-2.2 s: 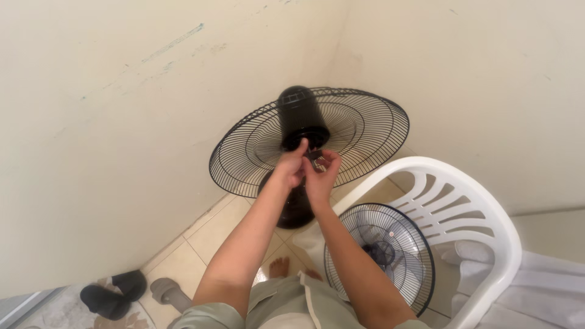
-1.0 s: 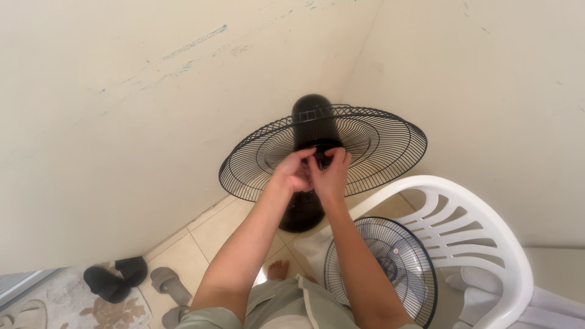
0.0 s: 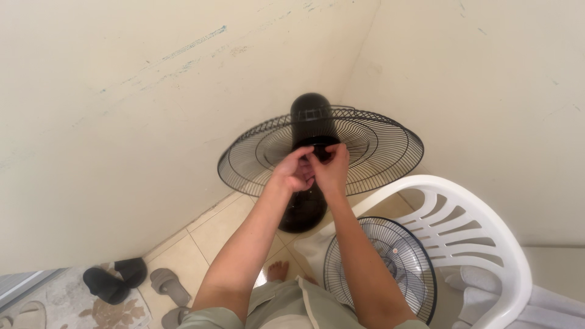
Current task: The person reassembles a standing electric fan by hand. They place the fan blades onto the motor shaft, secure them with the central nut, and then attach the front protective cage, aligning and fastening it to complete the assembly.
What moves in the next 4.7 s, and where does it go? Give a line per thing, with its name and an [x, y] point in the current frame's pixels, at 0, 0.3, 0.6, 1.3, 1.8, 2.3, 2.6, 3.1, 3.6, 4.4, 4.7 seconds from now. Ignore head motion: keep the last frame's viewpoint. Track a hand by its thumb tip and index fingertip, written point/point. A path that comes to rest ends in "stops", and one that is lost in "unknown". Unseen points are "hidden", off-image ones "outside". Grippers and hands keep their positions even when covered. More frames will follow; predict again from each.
left hand: [310, 146]/[318, 159] [309, 147]/[318, 156] [324, 155]/[326, 149] [279, 116]/[289, 109] [274, 108]/[281, 103] [279, 113]/[289, 109] [286, 107]/[293, 104] [315, 165]/[311, 169] [308, 149]/[314, 161] [308, 145]/[310, 159] [308, 145]/[307, 155]

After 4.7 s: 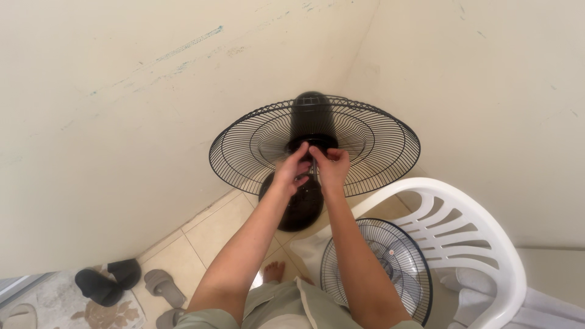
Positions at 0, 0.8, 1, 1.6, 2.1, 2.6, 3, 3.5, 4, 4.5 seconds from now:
right hand: [313, 148]/[327, 150] [329, 148]/[318, 156] [327, 150]/[311, 158] [326, 151]/[314, 161] [324, 158]/[314, 162] [329, 155]/[317, 168] [330, 152]/[314, 167] [313, 150]/[323, 167] [326, 159]/[320, 170] [327, 161]/[310, 173]

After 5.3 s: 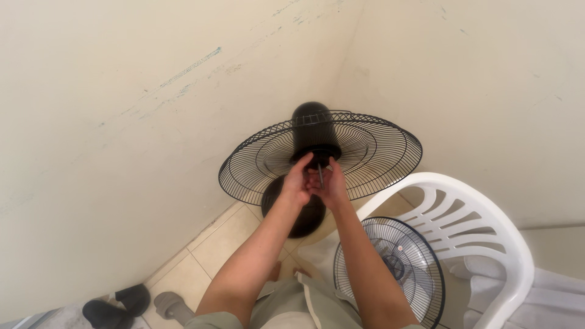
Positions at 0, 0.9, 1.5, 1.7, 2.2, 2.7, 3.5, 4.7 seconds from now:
right hand: [332, 158]/[312, 173] [333, 159]/[321, 171] [327, 156]/[322, 173] [320, 159]/[331, 170] [330, 156]/[319, 165] [333, 156]/[313, 166] [321, 157]/[330, 170] [325, 156]/[327, 170]

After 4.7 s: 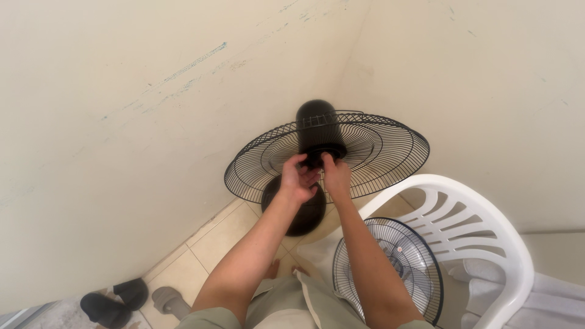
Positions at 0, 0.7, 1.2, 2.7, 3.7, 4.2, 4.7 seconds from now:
translucent gray fan blades: [392, 267] [392, 267] [392, 267] [385, 274] [447, 283] [480, 320] outside
left hand: [304, 156]/[313, 164] [303, 162]/[309, 165] [345, 204]/[345, 203] [386, 277]/[389, 265] [431, 309]/[445, 292] outside outside
right hand: [326, 154]/[328, 167] [335, 156]/[324, 172] [364, 220]/[357, 217] [399, 281]/[396, 278] [434, 305]/[462, 294] [470, 326]/[470, 308] outside/[469, 325]

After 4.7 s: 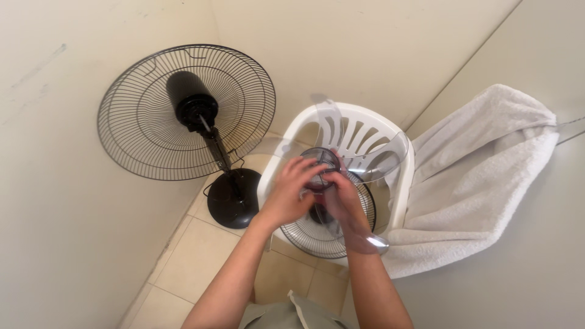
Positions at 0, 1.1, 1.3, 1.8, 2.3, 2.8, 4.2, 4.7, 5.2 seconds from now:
translucent gray fan blades: [321, 170] [254, 166] [227, 162] [215, 146] [223, 139] [215, 143] [222, 137] [220, 135] [216, 139]
left hand: [310, 193]/[322, 167] [234, 173]/[249, 151] [207, 172]/[220, 145] [151, 155]/[164, 149] [192, 169]/[185, 152] [195, 162]/[193, 145] [197, 122]/[203, 110] [191, 121]/[197, 109] [186, 137]/[191, 114]
right hand: [325, 171]/[321, 152] [246, 202]/[251, 145] [207, 187]/[213, 133] [196, 161]/[215, 124] [197, 148]/[222, 118] [194, 150]/[219, 121] [226, 146]/[231, 148] [224, 142]/[230, 142] [221, 139]/[228, 131]

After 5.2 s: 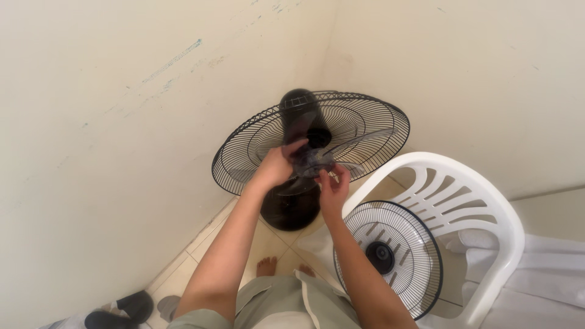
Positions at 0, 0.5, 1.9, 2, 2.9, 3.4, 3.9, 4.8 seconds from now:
left hand: [292, 163]/[305, 139] [294, 173]/[292, 152] [288, 176]/[306, 147] [291, 177]/[307, 144] [295, 173]/[306, 140] [295, 174]/[312, 143] [302, 160]/[313, 142] [305, 143]/[312, 146]
right hand: [323, 172]/[332, 165] [316, 169]/[334, 155] [311, 172]/[322, 155] [311, 172]/[322, 156] [307, 173]/[325, 153] [298, 174]/[332, 154] [301, 176]/[335, 158] [302, 167]/[333, 156]

